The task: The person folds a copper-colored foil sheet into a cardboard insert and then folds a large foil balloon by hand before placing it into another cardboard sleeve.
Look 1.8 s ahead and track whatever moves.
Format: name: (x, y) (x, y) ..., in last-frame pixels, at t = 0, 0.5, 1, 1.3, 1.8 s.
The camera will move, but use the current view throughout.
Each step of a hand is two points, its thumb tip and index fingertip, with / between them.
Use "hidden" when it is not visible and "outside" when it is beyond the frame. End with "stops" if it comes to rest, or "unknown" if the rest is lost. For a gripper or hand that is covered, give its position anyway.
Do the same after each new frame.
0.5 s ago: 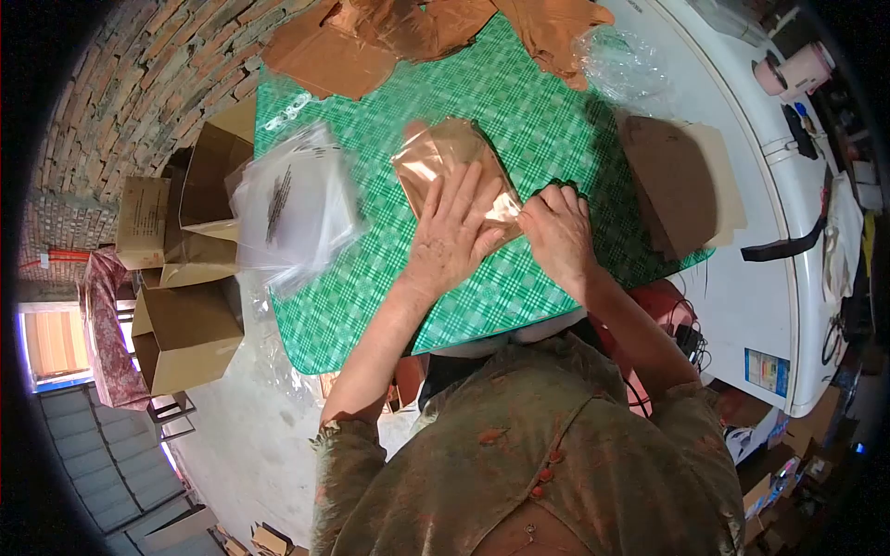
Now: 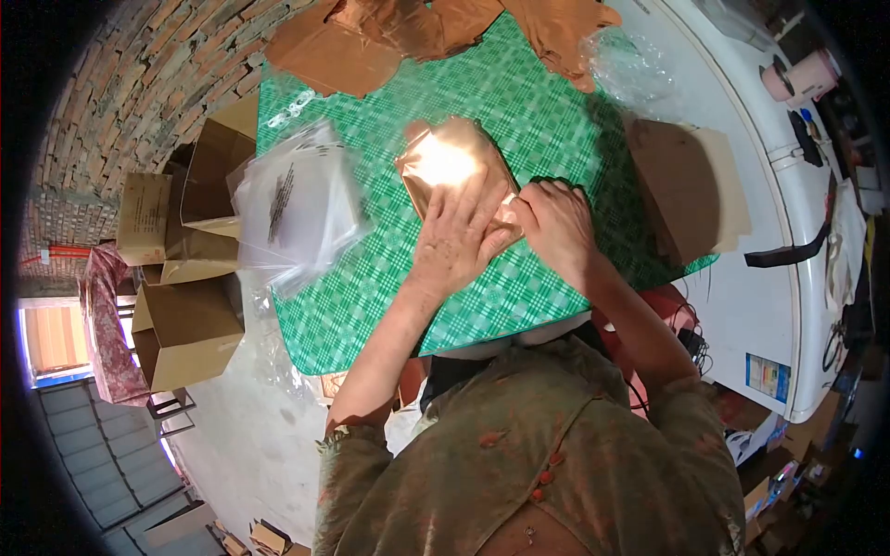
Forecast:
right hand: (516, 201)/(529, 208) (506, 168)/(511, 172) (485, 146)/(494, 147) (482, 137)/(493, 142) (489, 142)/(492, 143)

